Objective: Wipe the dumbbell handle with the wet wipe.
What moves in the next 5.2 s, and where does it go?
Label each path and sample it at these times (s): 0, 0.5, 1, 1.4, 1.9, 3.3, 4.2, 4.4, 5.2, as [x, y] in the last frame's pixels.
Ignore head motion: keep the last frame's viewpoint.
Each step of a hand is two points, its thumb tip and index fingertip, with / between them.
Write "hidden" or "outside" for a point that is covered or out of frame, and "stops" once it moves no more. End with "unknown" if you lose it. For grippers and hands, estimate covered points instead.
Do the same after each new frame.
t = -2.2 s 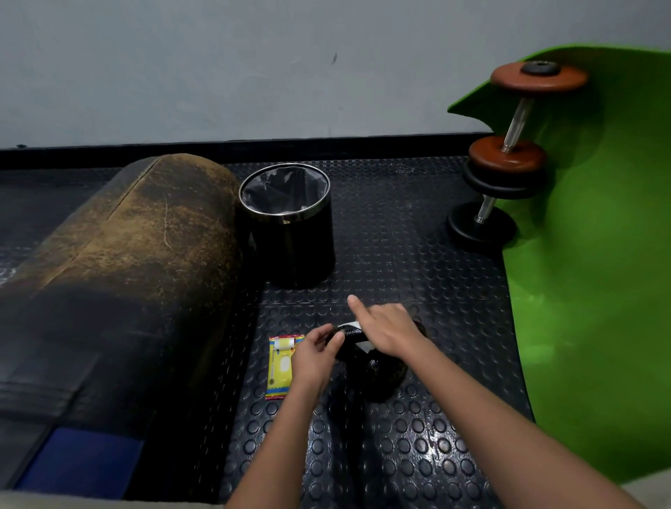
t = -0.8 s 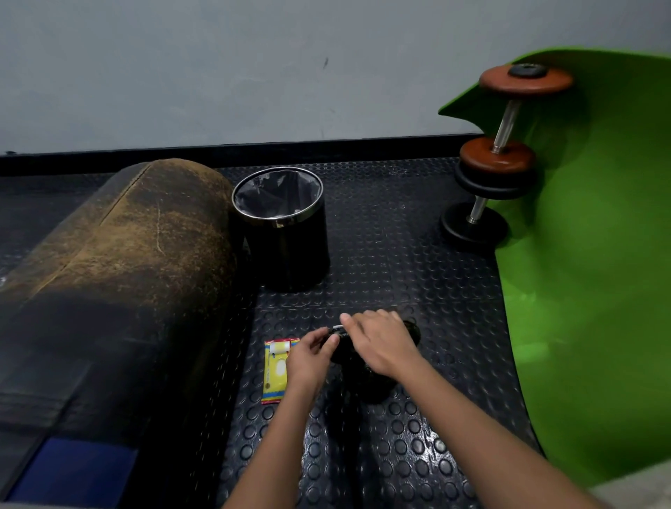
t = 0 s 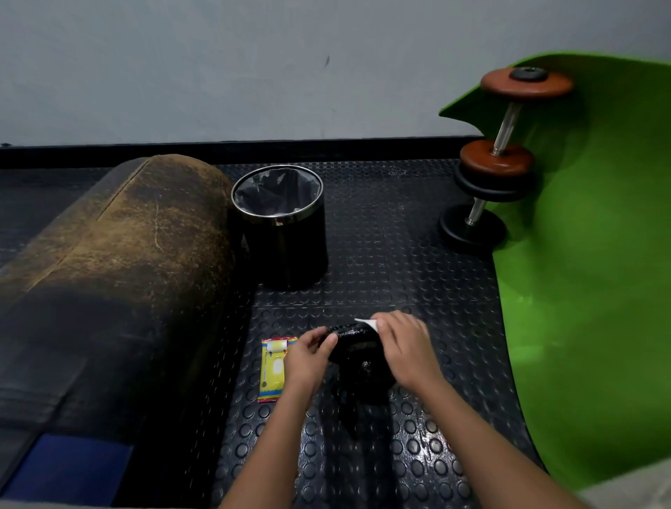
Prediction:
white wet wipe: [370, 324] [360, 327] [359, 326] [382, 323] [390, 328] [353, 327] [400, 330] [388, 322] [364, 332]
right hand: [383, 318]/[372, 322] [372, 335]/[364, 317] [374, 328]/[367, 313] [393, 320]/[391, 310] [396, 318]/[391, 314] [356, 331]/[356, 311] [410, 324]/[398, 320] [387, 318]/[383, 313] [376, 326]/[366, 317]

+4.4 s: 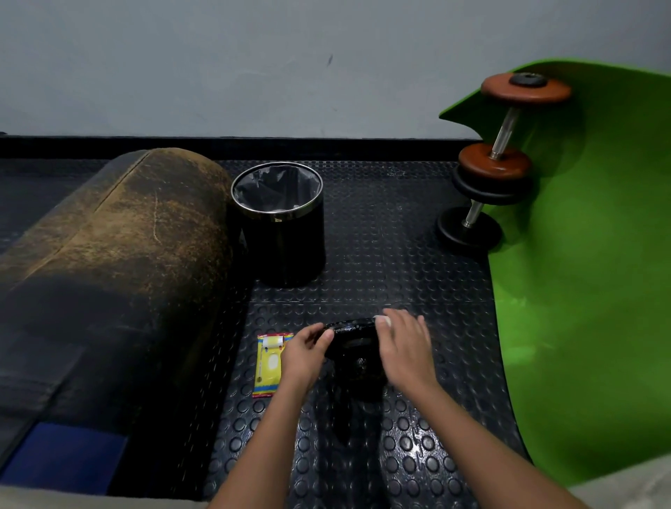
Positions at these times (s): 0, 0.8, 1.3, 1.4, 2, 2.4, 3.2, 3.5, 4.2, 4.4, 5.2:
white wet wipe: [385, 320] [361, 329] [358, 330] [365, 329] [365, 328] [359, 332] [377, 328] [369, 325] [371, 327] [387, 325] [385, 325]
right hand: [384, 315]/[379, 311] [372, 323]/[363, 314] [363, 322]/[358, 315] [377, 326]/[368, 313] [381, 326]/[369, 314] [369, 324]/[362, 309] [388, 325]/[384, 315] [363, 322]/[369, 306] [378, 329]/[375, 310] [394, 318]/[388, 315] [376, 319]/[384, 305]

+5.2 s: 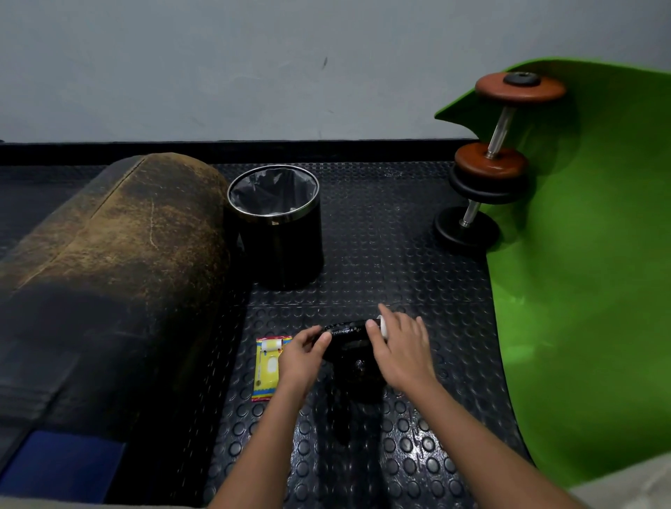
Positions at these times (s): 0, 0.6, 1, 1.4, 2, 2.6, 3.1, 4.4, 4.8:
white wet wipe: [383, 326] [386, 328] [395, 324] [392, 327] [389, 322] [383, 322] [376, 325] [376, 329] [368, 327]
right hand: [374, 320]/[382, 306] [375, 318]/[380, 314] [386, 317]/[391, 311] [387, 327]/[389, 310] [384, 318]/[383, 310] [376, 315]/[379, 307] [369, 321]/[375, 305] [380, 327]/[380, 309] [370, 334]/[365, 315]

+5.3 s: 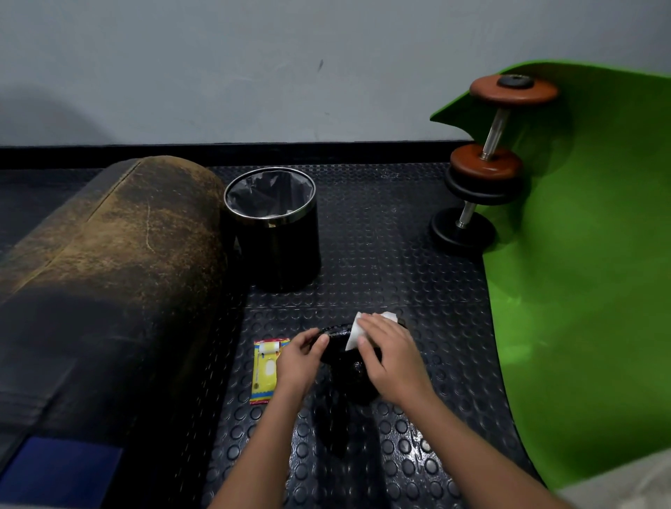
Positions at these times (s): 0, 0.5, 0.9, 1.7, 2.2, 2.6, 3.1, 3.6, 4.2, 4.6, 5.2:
white wet wipe: [360, 330] [357, 331] [365, 327] [371, 331] [368, 331] [388, 327] [375, 326] [366, 328] [364, 329] [395, 330] [394, 327]
right hand: [361, 336]/[357, 317] [357, 334]/[356, 314] [361, 320]/[366, 310] [382, 328]/[375, 314] [380, 332]/[371, 317] [402, 322]/[399, 314] [364, 315]/[360, 323] [375, 301]/[353, 323] [372, 298]/[356, 321] [404, 305]/[386, 323] [405, 300]/[390, 316]

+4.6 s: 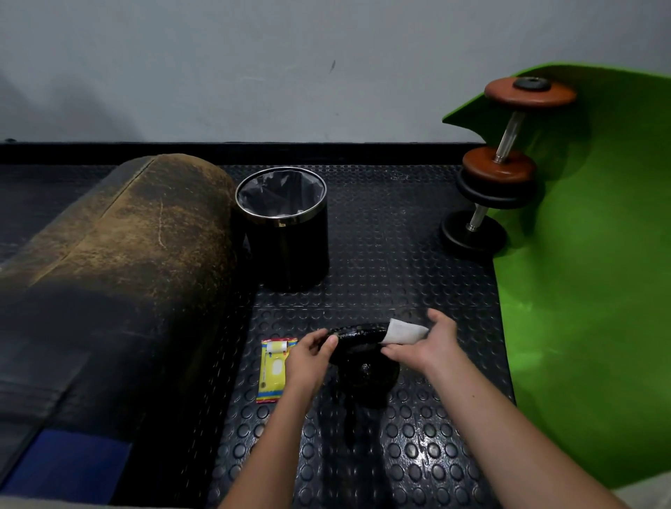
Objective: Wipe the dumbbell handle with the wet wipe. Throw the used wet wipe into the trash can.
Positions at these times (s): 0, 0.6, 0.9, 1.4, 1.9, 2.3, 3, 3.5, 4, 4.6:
white wet wipe: [405, 333] [404, 330] [397, 341] [390, 335] [375, 340] [372, 339] [366, 339] [377, 334] [380, 331] [371, 321]
left hand: [336, 338]/[327, 331] [336, 338]/[327, 331] [335, 338]/[328, 330] [323, 332]/[327, 325] [322, 333]/[327, 327] [322, 334]/[327, 326] [322, 333]/[327, 327] [322, 335]/[326, 329] [324, 335]/[337, 322] [361, 315]/[363, 319]
right hand: [415, 308]/[396, 326] [416, 303]/[400, 319] [402, 305]/[394, 319] [396, 324]/[386, 315] [379, 329]/[371, 317] [374, 319]/[367, 321] [365, 324]/[361, 317] [378, 324]/[375, 323] [382, 316]/[383, 315] [382, 298]/[380, 294]

